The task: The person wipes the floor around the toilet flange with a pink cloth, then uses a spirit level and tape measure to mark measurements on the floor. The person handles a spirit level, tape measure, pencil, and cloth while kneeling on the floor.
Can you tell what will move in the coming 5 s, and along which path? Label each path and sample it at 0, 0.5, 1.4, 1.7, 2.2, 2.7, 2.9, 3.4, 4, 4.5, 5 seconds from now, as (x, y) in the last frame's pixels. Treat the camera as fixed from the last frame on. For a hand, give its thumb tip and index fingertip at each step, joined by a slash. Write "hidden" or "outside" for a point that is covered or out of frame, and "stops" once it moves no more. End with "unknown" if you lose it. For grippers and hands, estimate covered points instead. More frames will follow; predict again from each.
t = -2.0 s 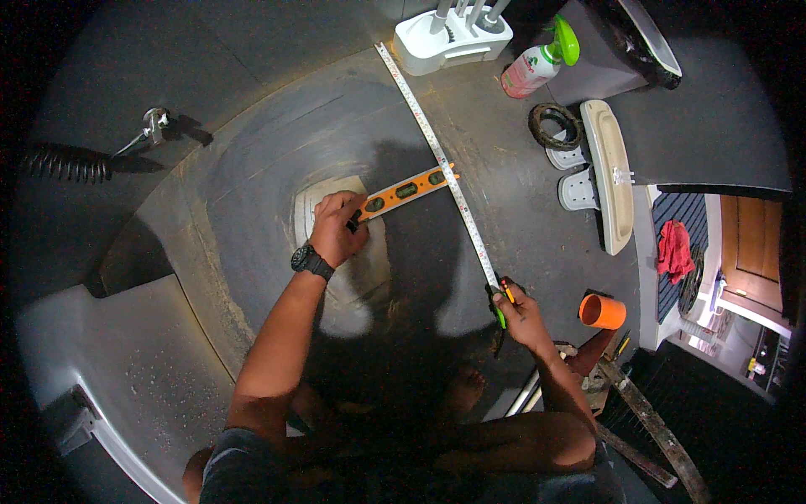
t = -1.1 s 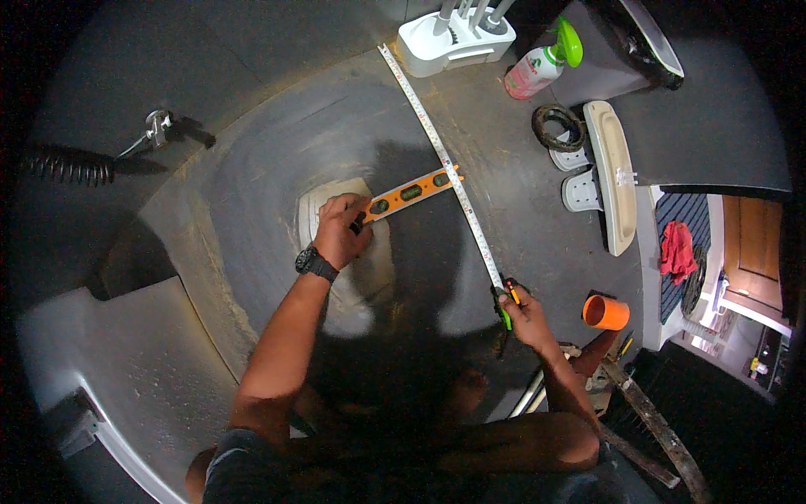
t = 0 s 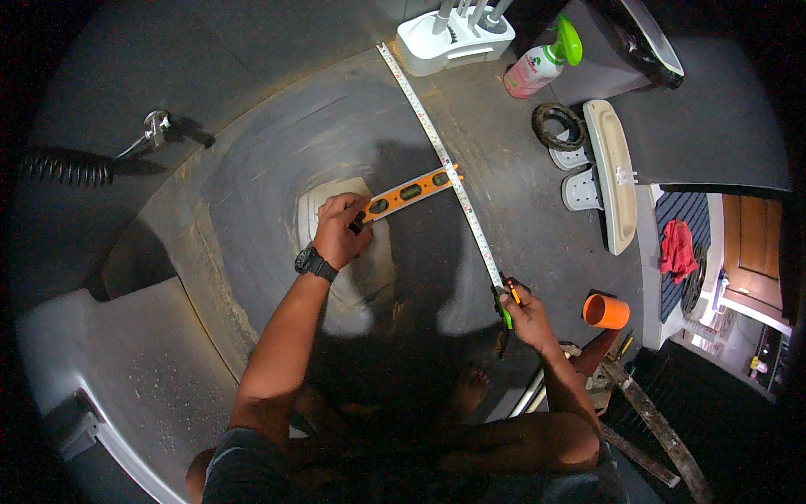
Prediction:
orange spirit level: (409, 192) (410, 191) (410, 193) (411, 192) (425, 187) (418, 186) (422, 185) (420, 186) (421, 187) (419, 188) (413, 190)
green tape measure: (505, 311) (505, 311) (504, 310) (505, 309) (503, 307) (523, 315) (548, 287) (583, 275) stops
yellow pencil: (515, 295) (515, 295) (514, 294) (515, 294) (512, 294) (535, 309) (558, 289) (549, 239) (402, 223) (475, 190) (455, 194)
left hand: (363, 229)/(367, 200) (363, 230)/(367, 200) (365, 231)/(368, 198) (371, 201)/(377, 174) (408, 198)/(423, 189) (408, 197)/(415, 188) (408, 196)/(416, 186) (401, 196)/(416, 191) (410, 194)/(419, 183) (400, 198)/(417, 190) (386, 197)/(418, 191)
right hand: (503, 297)/(502, 294) (503, 297)/(503, 295) (503, 298)/(503, 293) (502, 298)/(502, 295) (500, 298)/(501, 296) (520, 318)/(527, 291) (541, 291)/(553, 277) (538, 250)/(538, 245) (398, 228)/(394, 224) (468, 195)/(466, 196) (448, 193)/(446, 202)

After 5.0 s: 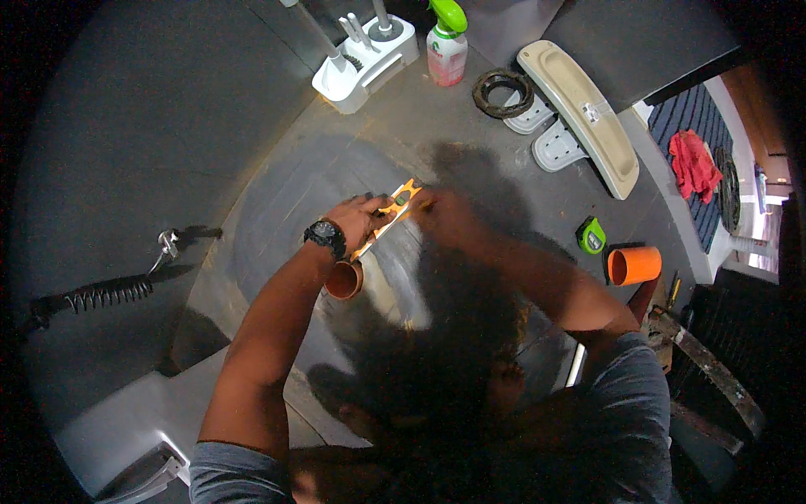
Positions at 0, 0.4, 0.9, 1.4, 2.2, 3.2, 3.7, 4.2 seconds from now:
orange spirit level: (389, 215) (388, 215) (389, 214) (390, 214) (398, 201) (303, 305) (311, 302) (310, 304)
green tape measure: (591, 236) (591, 236) (591, 236) (591, 236) hidden (603, 206) (551, 197) (412, 280)
yellow pencil: (419, 208) (378, 253) (445, 183) (437, 183) (503, 156) (623, 249) (563, 183) (434, 257)
left hand: (370, 230)/(396, 214) (369, 231)/(396, 214) (369, 227)/(398, 217) (366, 233)/(394, 218) (389, 226)/(395, 209) (301, 317)/(301, 299) (313, 312)/(312, 294) (312, 311)/(310, 293)
right hand: (410, 210)/(415, 217) (376, 253)/(378, 253) (441, 182)/(444, 184) (426, 190)/(432, 195) (511, 139)/(506, 157) (591, 219)/(597, 199) (538, 203)/(550, 176) (411, 277)/(417, 245)

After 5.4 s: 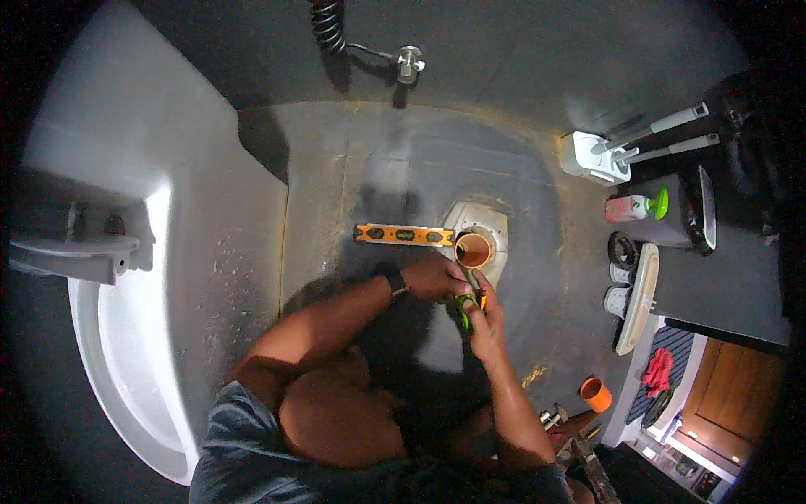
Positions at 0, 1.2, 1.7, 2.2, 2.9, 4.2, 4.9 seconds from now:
orange spirit level: (404, 234) (404, 234) (404, 234) (404, 234) (404, 234) (419, 237) (420, 237)
green tape measure: (467, 306) (376, 366) (367, 359) (364, 359) (357, 361) (586, 348) (584, 350)
yellow pencil: (484, 301) hidden hidden hidden hidden (596, 346) (575, 281)
left hand: (470, 296)/(454, 300) (366, 165)/(345, 149) (363, 175)/(353, 180) (400, 217)/(398, 209) (387, 189)/(384, 183) (413, 247)/(423, 228) (413, 234)/(421, 232)
right hand: (467, 302)/(473, 274) (373, 356)/(373, 358) (369, 345)/(365, 348) (363, 347)/(363, 349) (357, 348)/(356, 353) (589, 339)/(596, 343) (592, 284)/(583, 288)

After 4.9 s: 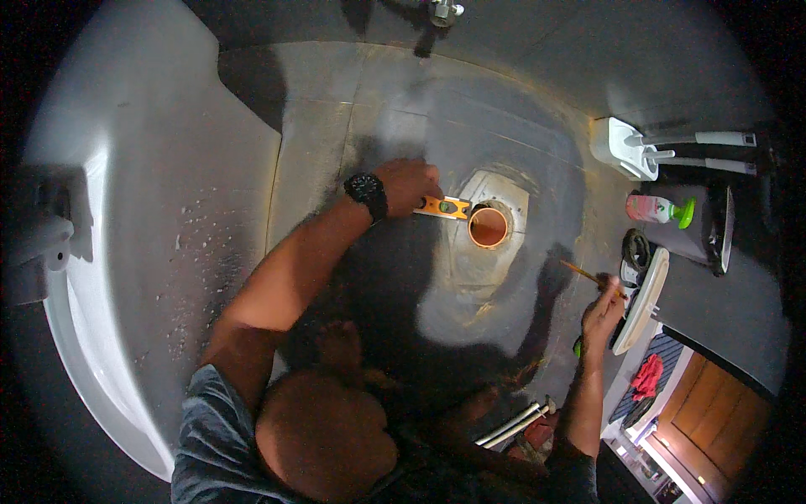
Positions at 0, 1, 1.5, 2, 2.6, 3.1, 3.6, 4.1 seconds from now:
orange spirit level: (431, 205) (432, 209) (432, 209) (423, 206) (421, 205) (418, 202) (433, 198) (463, 95)
yellow pencil: (589, 276) (441, 234) (472, 239) (434, 234) (392, 228) (403, 227) (657, 324) (654, 335)
left hand: (422, 201)/(431, 198) (425, 200)/(424, 195) (421, 202)/(427, 199) (420, 203)/(416, 197) (417, 198)/(416, 186) (404, 198)/(406, 191) (399, 208)/(407, 192) (465, 93)/(448, 68)
right hand: (608, 283)/(596, 284) (445, 237)/(446, 232) (466, 236)/(464, 233) (426, 233)/(426, 225) (402, 233)/(402, 227) (408, 223)/(410, 227) (663, 320)/(651, 322) (653, 331)/(637, 333)

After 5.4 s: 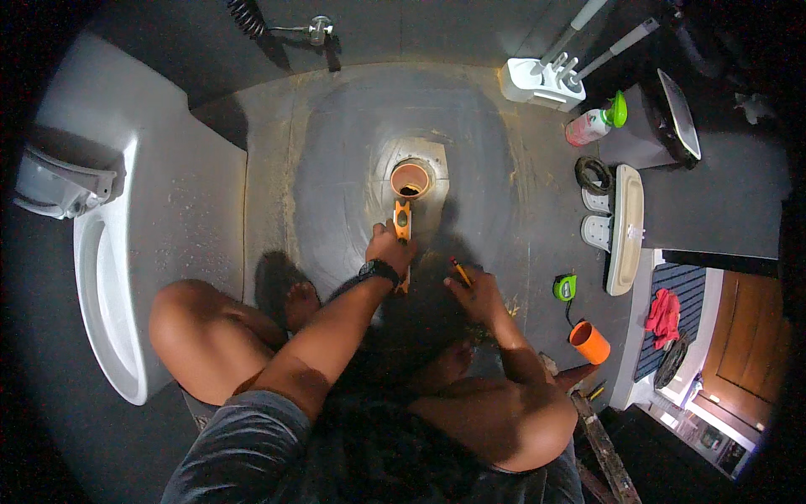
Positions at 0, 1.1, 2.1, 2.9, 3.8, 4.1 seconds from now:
green tape measure: (565, 287) (565, 287) hidden (570, 287) (562, 226) (585, 200)
yellow pencil: (462, 273) (519, 262) (575, 270) (578, 287) (560, 223) (587, 199)
left hand: (412, 244)/(392, 227) (400, 232)/(383, 218) (397, 268)/(397, 221) (410, 242)/(397, 218) (419, 176)/(423, 184) (373, 174)/(373, 179)
right hand: (447, 282)/(455, 274) (501, 267)/(505, 263) (561, 268)/(565, 280) (561, 284)/(580, 287) (554, 237)/(559, 224) (578, 204)/(588, 201)

